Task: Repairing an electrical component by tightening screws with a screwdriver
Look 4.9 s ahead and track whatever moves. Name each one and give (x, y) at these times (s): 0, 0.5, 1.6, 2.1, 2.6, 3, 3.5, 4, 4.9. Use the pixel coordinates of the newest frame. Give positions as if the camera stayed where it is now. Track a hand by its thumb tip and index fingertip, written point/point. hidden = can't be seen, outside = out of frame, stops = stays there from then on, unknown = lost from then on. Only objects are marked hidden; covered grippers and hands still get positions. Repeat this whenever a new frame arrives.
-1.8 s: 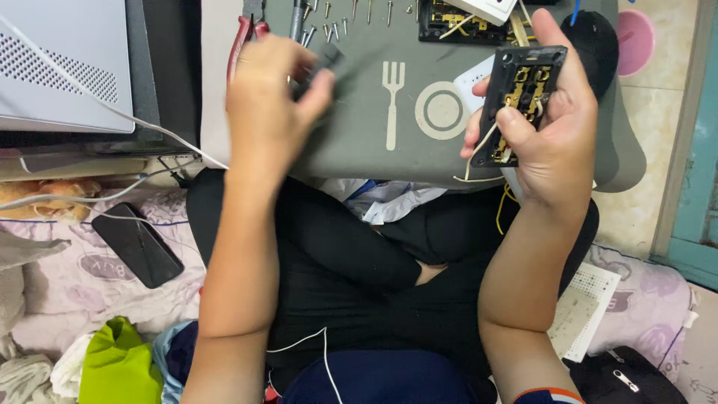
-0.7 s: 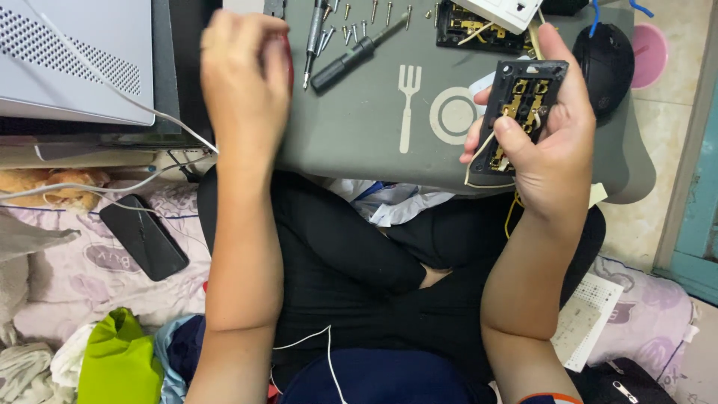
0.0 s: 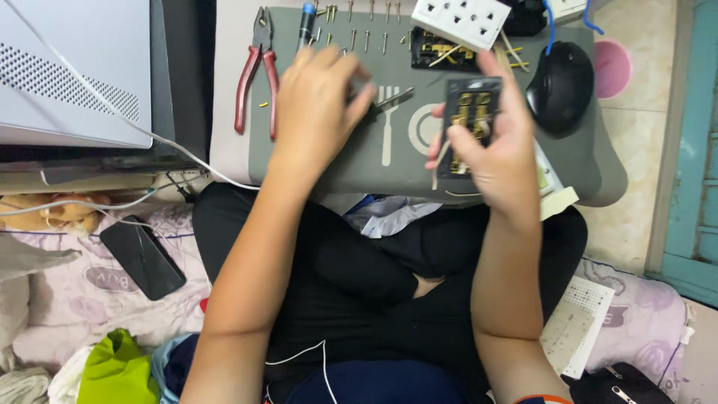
black socket module with brass terminals: (469, 127) (435, 129) (428, 144) (429, 148) (426, 140) (395, 150) (398, 147) (403, 141) (409, 141)
black-handled screwdriver: (372, 110) hidden (348, 70) stops
left hand: (372, 88)/(359, 82) (404, 49)/(402, 44) (408, 135)/(397, 142) (411, 142)/(407, 147) (415, 145)/(400, 147) (358, 100)/(362, 115) (353, 102)/(355, 116) (370, 116)/(367, 124) (389, 140)/(385, 144)
right hand: (449, 123)/(484, 52) (417, 140)/(444, 64) (408, 155)/(421, 75) (409, 153)/(421, 79) (407, 161)/(428, 74) (390, 178)/(380, 90) (406, 168)/(386, 95) (406, 158)/(387, 114) (406, 145)/(410, 147)

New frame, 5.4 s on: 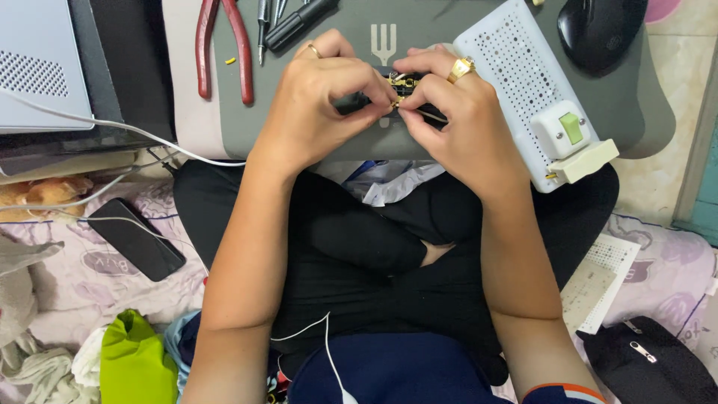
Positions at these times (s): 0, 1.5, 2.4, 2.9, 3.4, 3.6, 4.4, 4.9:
right hand: (405, 103)/(415, 113) (399, 101)/(410, 110) (394, 98)/(407, 104) (392, 102)/(402, 104) (389, 98)/(403, 103) (389, 100)/(408, 110) stops

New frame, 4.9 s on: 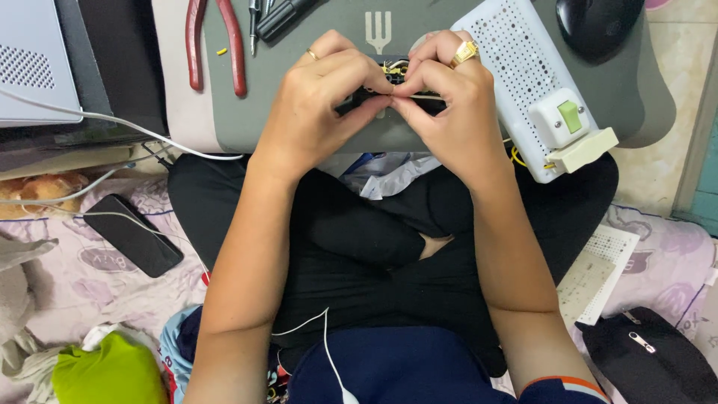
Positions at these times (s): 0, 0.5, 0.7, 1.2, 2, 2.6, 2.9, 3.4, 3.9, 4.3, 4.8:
black-handled screwdriver: (296, 9) (296, 9) (296, 9) (296, 9) outside (266, 42) (282, 45) (316, 57) (320, 44) (324, 44) (358, 61)
small screw: hidden hidden hidden hidden hidden (391, 74) (393, 74) (391, 76) (381, 92) (383, 93) hidden
left hand: (394, 92)/(381, 94) (379, 85)/(374, 84) (386, 78)/(374, 86) (301, 10)/outside outside (284, 33)/outside (309, 43)/outside (342, 61)/outside (347, 55)/(317, 4) (351, 55)/(323, 6) (373, 73)/(391, 3)
right hand: (390, 89)/(408, 100) (383, 96)/(394, 83) (379, 90)/(395, 83) (393, 85)/(399, 83) (398, 70)/(407, 70) (390, 71)/(400, 73) (389, 70)/(399, 72) (391, 73)/(397, 75) (378, 97)/(385, 89) (380, 91)/(387, 89) (387, 85)/(389, 88)

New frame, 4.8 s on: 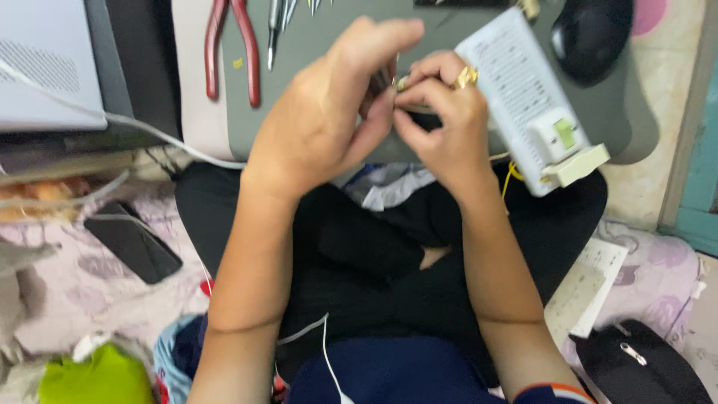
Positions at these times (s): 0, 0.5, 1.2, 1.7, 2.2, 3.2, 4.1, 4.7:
black-handled screwdriver: (379, 81) hidden hidden hidden hidden hidden hidden (360, 61)
left hand: (387, 91)/(409, 31) (412, 89)/(443, 45) (418, 84)/(452, 66) (434, 89)/(469, 77) (424, 86)/(460, 68) (429, 88)/(463, 77) (416, 77)/(442, 69) (329, 60)/(321, 32)
right hand: (395, 101)/(398, 104) (397, 105)/(411, 110) (392, 109)/(405, 107) (391, 107)/(407, 104) (391, 107)/(406, 104) (390, 106)/(406, 99) (390, 109)/(408, 104) (389, 111)/(401, 102)

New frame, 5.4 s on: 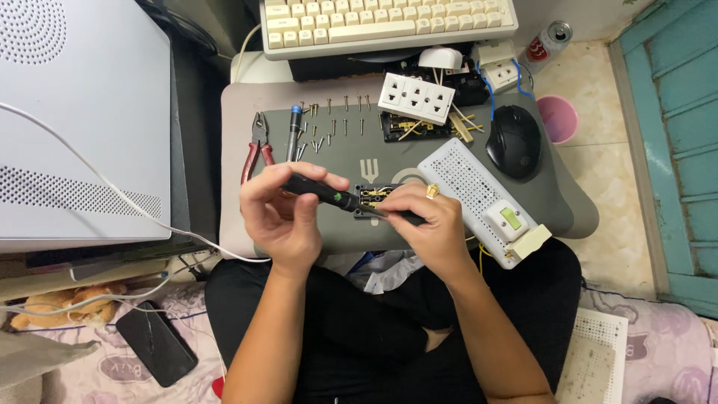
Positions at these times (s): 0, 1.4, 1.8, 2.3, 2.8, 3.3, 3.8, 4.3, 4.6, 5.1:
black socket module with brass terminals: (387, 202) (384, 205) (386, 205) (389, 206) (389, 208) (388, 208) (389, 208) (390, 208) (397, 209) (400, 211)
black-handled screwdriver: (331, 195) (361, 201) (361, 200) (355, 199) (368, 206) (367, 202) (371, 202) (374, 201) hidden hidden
left hand: (310, 199)/(285, 171) (348, 206)/(362, 184) (356, 204)/(357, 182) (346, 199)/(343, 178) (360, 196)/(359, 186) (352, 190)/(350, 187) unknown
right hand: (381, 208)/(378, 211) (385, 207)/(377, 192) (383, 204)/(381, 189) (382, 207)/(383, 194) (377, 210)/(382, 192) (376, 205)/(381, 193) (377, 205)/(386, 203) (379, 206)/(385, 193) stops

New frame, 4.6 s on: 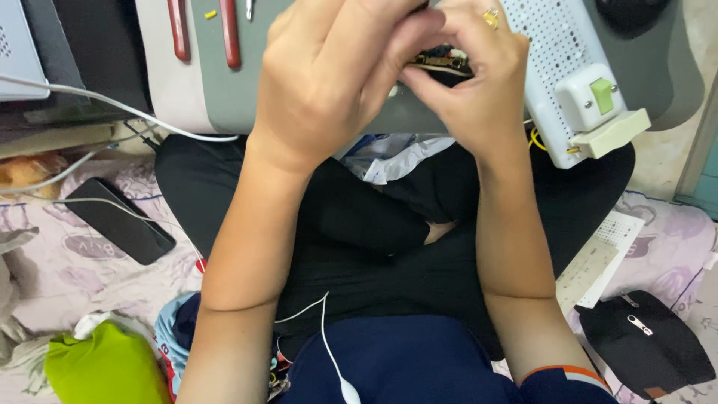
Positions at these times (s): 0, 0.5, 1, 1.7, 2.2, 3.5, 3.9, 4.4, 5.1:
left hand: (424, 22)/(418, 1) (441, 28)/outside (441, 32)/outside outside outside (430, 38)/(489, 21) (443, 38)/(491, 20) (480, 22)/(535, 17) (472, 16)/outside
right hand: (401, 58)/(420, 35) (407, 58)/(417, 34) (416, 63)/(420, 25) (394, 64)/(413, 10) (394, 52)/(411, 12) (403, 52)/(426, 23) (409, 54)/(427, 21) (406, 48)/(427, 27) (405, 57)/(427, 31)

